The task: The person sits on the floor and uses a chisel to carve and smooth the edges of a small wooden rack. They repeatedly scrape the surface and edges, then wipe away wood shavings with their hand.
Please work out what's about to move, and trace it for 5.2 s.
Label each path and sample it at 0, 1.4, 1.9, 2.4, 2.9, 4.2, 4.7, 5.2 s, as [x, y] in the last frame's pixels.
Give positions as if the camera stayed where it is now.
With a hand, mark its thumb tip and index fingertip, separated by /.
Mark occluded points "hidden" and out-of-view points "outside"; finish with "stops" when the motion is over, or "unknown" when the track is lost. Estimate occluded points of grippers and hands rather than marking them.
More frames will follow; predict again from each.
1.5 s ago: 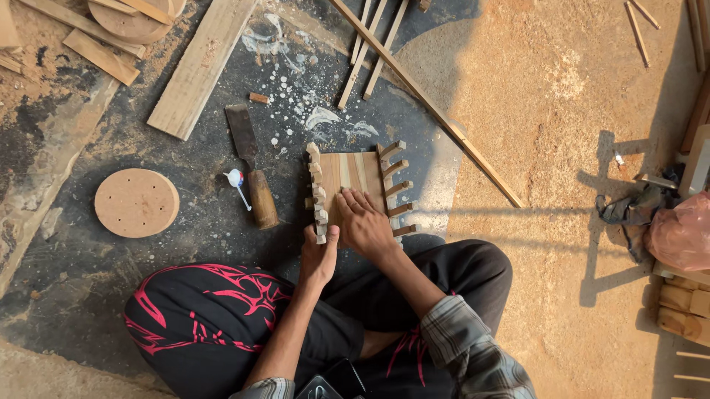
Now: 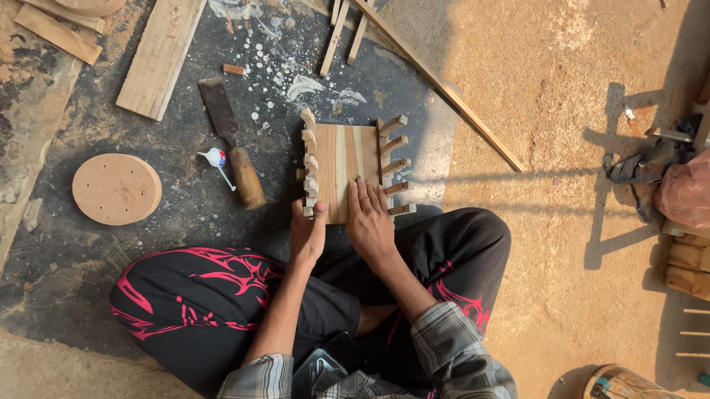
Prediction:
small wooden rack with pegged sides: [348, 166] [337, 167] [339, 166] [343, 167] [334, 163] [327, 165] stops
right hand: [346, 225]/[340, 197] [342, 241]/[329, 204] [348, 245]/[339, 205] [341, 248]/[334, 207] [346, 252]/[342, 211] [336, 237]/[329, 191] [342, 238]/[331, 190] [342, 232]/[335, 189]

